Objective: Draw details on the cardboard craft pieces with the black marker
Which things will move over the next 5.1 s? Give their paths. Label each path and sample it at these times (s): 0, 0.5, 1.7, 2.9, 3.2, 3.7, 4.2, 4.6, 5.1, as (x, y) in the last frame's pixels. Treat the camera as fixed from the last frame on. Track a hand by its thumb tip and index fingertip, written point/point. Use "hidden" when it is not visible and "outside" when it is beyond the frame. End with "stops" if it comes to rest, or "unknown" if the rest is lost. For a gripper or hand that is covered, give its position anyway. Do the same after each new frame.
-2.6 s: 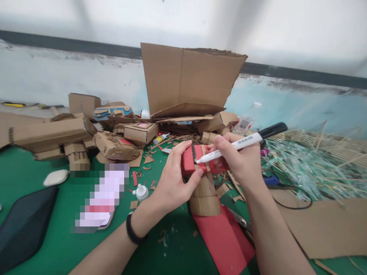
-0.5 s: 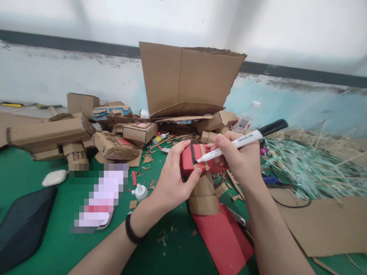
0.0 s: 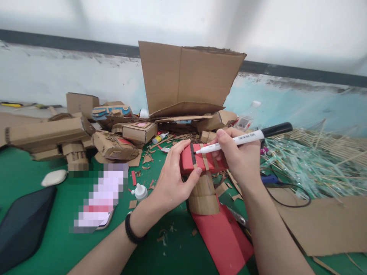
right hand: (217, 130)/(215, 148) (215, 129)/(214, 148) (215, 134)/(213, 154) (212, 136)/(215, 154) (211, 137)/(215, 155) (211, 139)/(215, 156) (212, 138)/(214, 155) (211, 139)/(215, 158) (211, 142)/(216, 159)

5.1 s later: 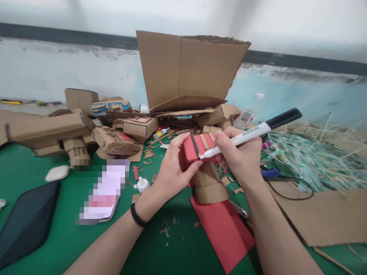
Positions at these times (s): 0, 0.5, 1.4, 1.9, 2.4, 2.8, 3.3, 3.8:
right hand: (213, 134)/(218, 152) (213, 135)/(216, 152) (217, 130)/(219, 148) (219, 128)/(219, 147) (220, 126)/(219, 145) (216, 131)/(217, 150) (215, 133)/(215, 151) (215, 136)/(216, 154)

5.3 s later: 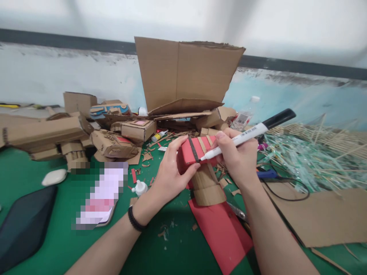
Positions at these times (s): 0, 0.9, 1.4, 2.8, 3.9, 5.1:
white marker with black cap: (248, 135) (265, 138) (255, 136) (246, 137) stops
right hand: (215, 134)/(216, 153) (225, 123)/(221, 128) (219, 124)/(219, 137) (211, 128)/(211, 144) (217, 129)/(214, 146) (215, 132)/(216, 150)

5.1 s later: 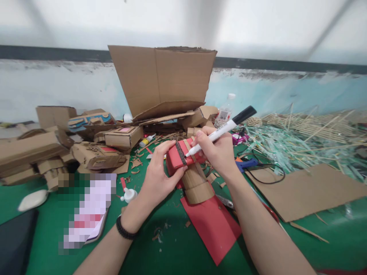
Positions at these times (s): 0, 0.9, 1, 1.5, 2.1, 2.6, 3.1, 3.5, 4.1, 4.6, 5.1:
right hand: (194, 133)/(198, 148) (195, 134)/(199, 149) (194, 136)/(200, 151) (195, 133)/(200, 148) (196, 128)/(198, 144) (195, 128)/(197, 145) (193, 126)/(195, 143) (192, 126)/(195, 142) (191, 125)/(192, 141) (193, 126)/(193, 144) (191, 128)/(190, 142)

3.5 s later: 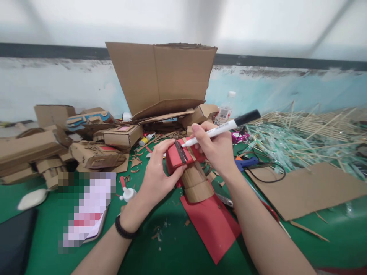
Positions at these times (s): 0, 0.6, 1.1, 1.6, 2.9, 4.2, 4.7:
white marker with black cap: (221, 129) (219, 136) (222, 135) (218, 136) (221, 135) (224, 132) (224, 132)
right hand: (191, 124)/(194, 141) (190, 123)/(191, 140) (192, 124)/(192, 143) (190, 126)/(190, 141) (197, 122)/(193, 141) (201, 120)/(194, 143) (203, 119)/(195, 143)

